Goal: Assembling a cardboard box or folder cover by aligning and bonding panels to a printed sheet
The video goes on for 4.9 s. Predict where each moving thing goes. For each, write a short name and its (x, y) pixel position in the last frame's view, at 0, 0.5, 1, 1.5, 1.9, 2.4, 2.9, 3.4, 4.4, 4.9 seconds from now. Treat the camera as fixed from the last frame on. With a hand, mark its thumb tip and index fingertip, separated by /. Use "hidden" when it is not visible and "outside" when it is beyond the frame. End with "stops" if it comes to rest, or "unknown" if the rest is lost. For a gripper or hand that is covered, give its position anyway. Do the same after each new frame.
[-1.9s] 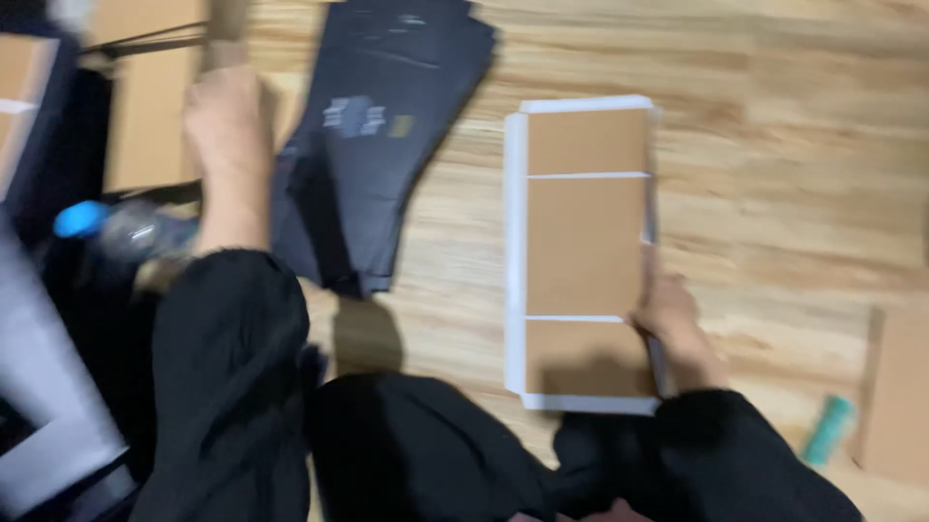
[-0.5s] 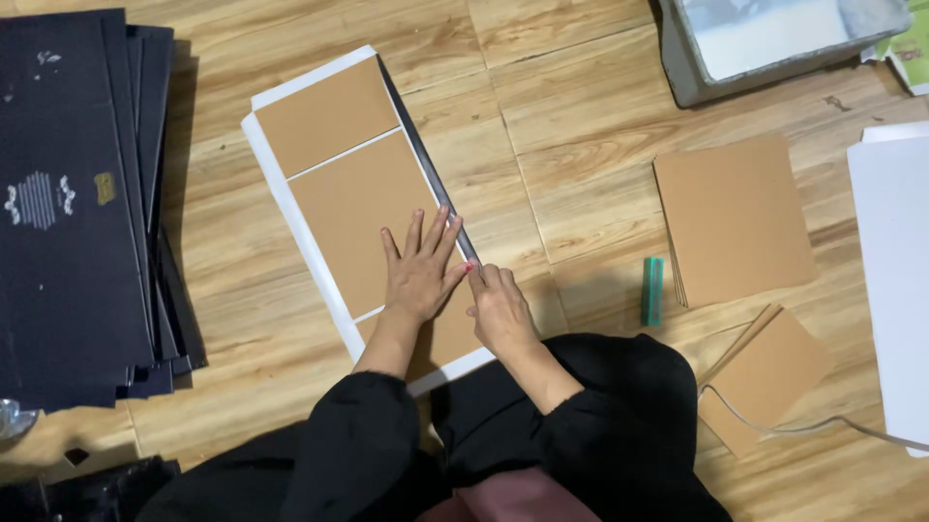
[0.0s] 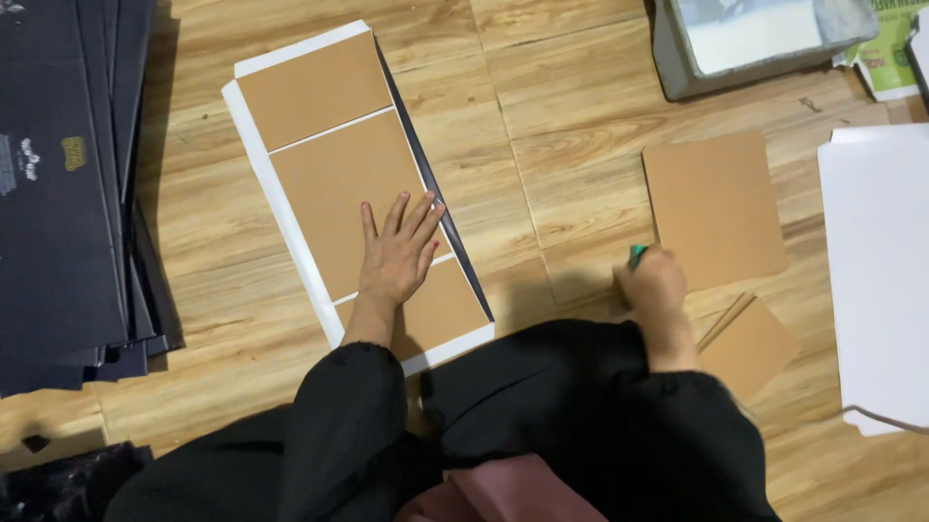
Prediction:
small green creasing tool: (636, 264) (461, 254) (470, 320) (450, 221) (414, 170) (401, 131) (390, 70) (365, 67) (412, 117) (440, 221)
left hand: (438, 242)/(444, 206) (423, 238)/(438, 207) (422, 237)/(439, 208) (418, 236)/(435, 206) (423, 240)/(434, 216) (422, 248)/(439, 212) (420, 249)/(436, 209) (420, 249)/(435, 208) (421, 245)/(438, 212) (411, 234)/(411, 186)
right hand: (629, 259)/(648, 260) (456, 265)/(462, 249) (467, 325)/(480, 322) (461, 244)/(470, 240) (415, 185)/(419, 165) (405, 150)/(412, 134) (395, 85)/(391, 69) (373, 85)/(379, 72) (412, 132)/(415, 112) (442, 216)/(447, 212)

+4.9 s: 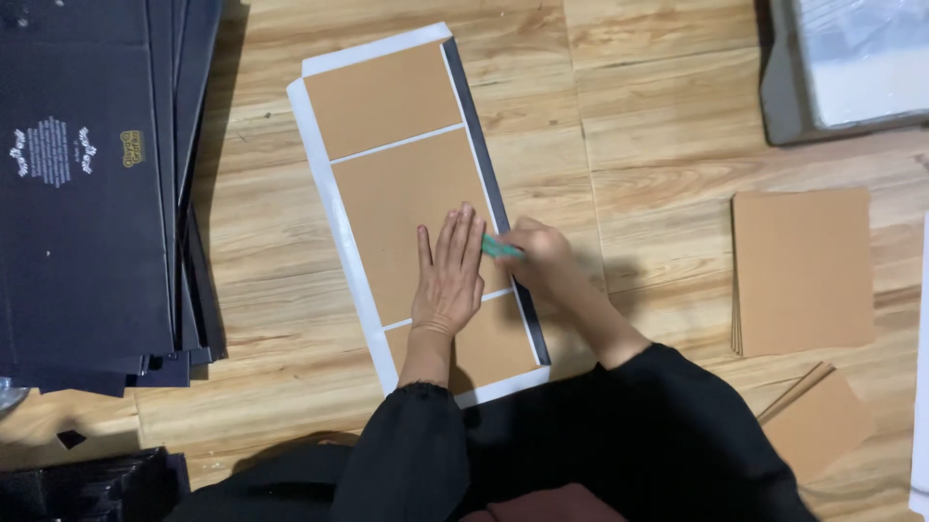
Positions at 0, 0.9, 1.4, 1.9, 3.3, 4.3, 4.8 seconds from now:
navy printed cover with brown cardboard panels: (417, 220) (422, 227) (447, 239) hidden (419, 238) (398, 234) (401, 232)
small green creasing tool: (502, 249) (542, 352) (732, 304) (732, 304) (732, 304) (518, 344) (453, 197)
left hand: (475, 265)/(484, 217) (470, 305)/(504, 230) (512, 303)/(524, 292) unknown
right hand: (504, 244)/(510, 240) (562, 352)/(554, 338) (658, 286)/(706, 270) (614, 325)/(587, 280) (529, 357)/(520, 300) (533, 350)/(522, 330) (470, 216)/(465, 196)

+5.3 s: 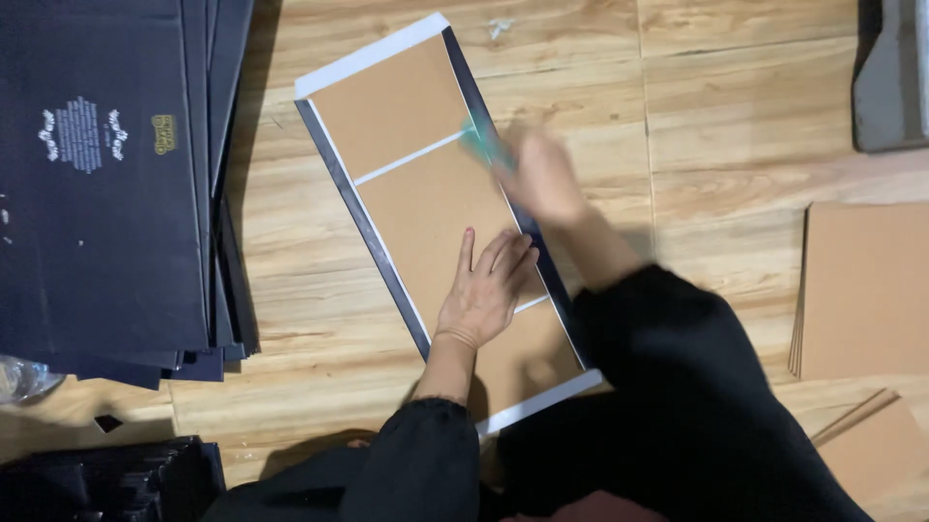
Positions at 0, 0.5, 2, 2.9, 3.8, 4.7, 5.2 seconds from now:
navy printed cover with brown cardboard panels: (443, 228) (439, 219) (451, 222) (457, 216) (529, 275) (456, 297) (442, 301)
small green creasing tool: (488, 148) (472, 54) (546, 205) (702, 299) (721, 335) (721, 335) (658, 218)
left hand: (516, 282)/(539, 251) (514, 283)/(531, 252) (512, 274)/(531, 241) (454, 281)/(415, 247) (417, 284)/(421, 236) (552, 282)/(624, 257) (559, 294)/(606, 267)
right hand: (496, 157)/(489, 138) (489, 85)/(483, 59) (546, 231)/(538, 213) (679, 321)/(684, 305) (698, 291)/(684, 270) (626, 320)/(633, 285) (647, 237)/(651, 220)

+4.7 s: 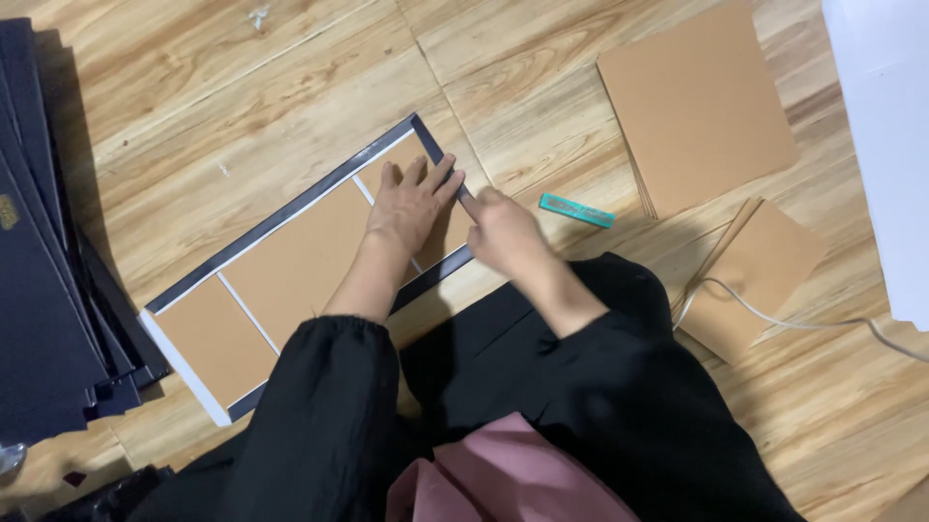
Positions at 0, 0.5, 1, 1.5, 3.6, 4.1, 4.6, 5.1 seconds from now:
navy printed cover with brown cardboard panels: (312, 264) (301, 271) (299, 274) (300, 274) (252, 276) (312, 287) (303, 278) (300, 282)
small green creasing tool: (576, 210) (450, 126) (461, 185) (475, 245) (563, 187) (563, 187) (563, 187) (462, 153)
left hand: (406, 223)/(460, 176) (409, 229)/(444, 191) (410, 228)/(442, 191) (408, 235)/(443, 191) outside (445, 285)/(403, 205) (444, 279)/(443, 162) (442, 280)/(428, 177)
right hand: (478, 230)/(474, 197) (458, 148)/(455, 132) (474, 204)/(469, 186) (498, 257)/(493, 241) (484, 231)/(482, 199) (462, 235)/(463, 188) (459, 240)/(443, 186) (457, 169)/(457, 138)

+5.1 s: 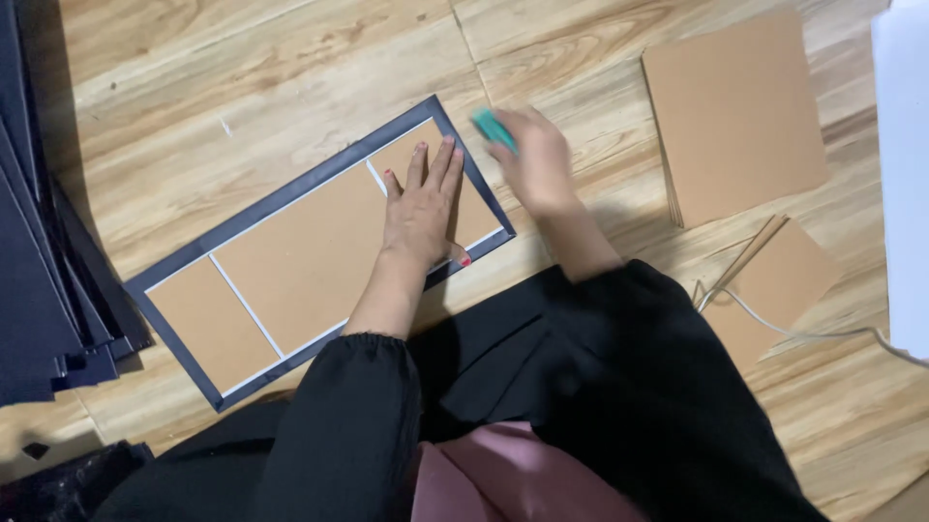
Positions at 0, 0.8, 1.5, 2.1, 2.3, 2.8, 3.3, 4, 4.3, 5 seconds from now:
navy printed cover with brown cardboard panels: (312, 254) (313, 261) (320, 257) (332, 255) (338, 257) (219, 273) (217, 229) (325, 190) (312, 181) (334, 184)
small green creasing tool: (496, 132) (501, 233) (459, 146) (573, 216) (572, 210) (579, 197) (642, 300) (485, 144) (312, 44) (498, 249)
left hand: (461, 265)/(458, 153) (464, 266)/(458, 157) (466, 257)/(440, 153) (289, 289)/(229, 219) (283, 284)/(240, 232) (73, 325)/(34, 281) outside (349, 250)/(316, 211) (347, 250)/(317, 207) (339, 252)/(291, 258)
right hand: (488, 148)/(491, 115) (511, 248)/(508, 232) (472, 157)/(467, 146) (567, 239)/(586, 211) (569, 234)/(582, 207) (563, 199)/(595, 162) (502, 286)/(501, 262) (480, 160)/(481, 131) (333, 68)/(318, 35) (498, 266)/(497, 233)

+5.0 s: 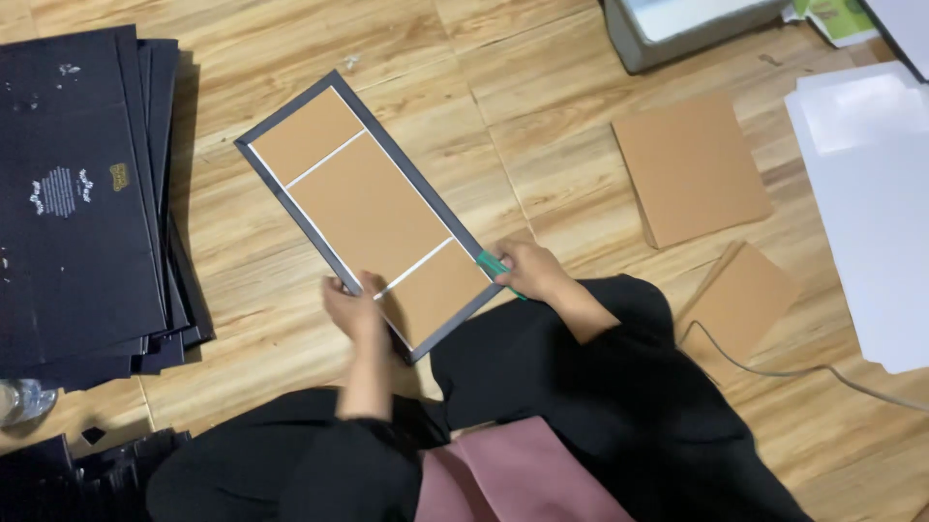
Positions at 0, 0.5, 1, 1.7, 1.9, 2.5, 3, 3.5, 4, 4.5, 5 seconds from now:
navy printed cover with brown cardboard panels: (369, 215) (205, 102) (93, 207) (91, 217) (93, 222) (102, 215) (79, 205) stops
small green creasing tool: (498, 271) (538, 211) (559, 188) (565, 239) (581, 241) (578, 241) (585, 212) (580, 226) (580, 226) (580, 226) hidden
white glossy sheet: hidden hidden hidden hidden hidden hidden hidden hidden hidden (557, 82) (491, 69)
left hand: (365, 275)/(325, 280) (94, 93)/(97, 95) (163, 216)/(105, 200) (210, 339)/(193, 316) (188, 363)/(144, 345) (188, 362)/(151, 322) (139, 322)/(137, 280) (457, 276)/(465, 259) (518, 309)/(496, 268) (474, 301)/(489, 282) (457, 129)/(462, 142)
right hand: (497, 285)/(497, 258) (530, 223)/(536, 203) (553, 196)/(560, 180) (579, 262)/(578, 231) (586, 260)/(594, 232) (583, 258)/(591, 235) (584, 224)/(597, 212) (550, 221)/(467, 184) (606, 265)/(507, 184) (540, 245)/(535, 184) (525, 169)/(553, 121)

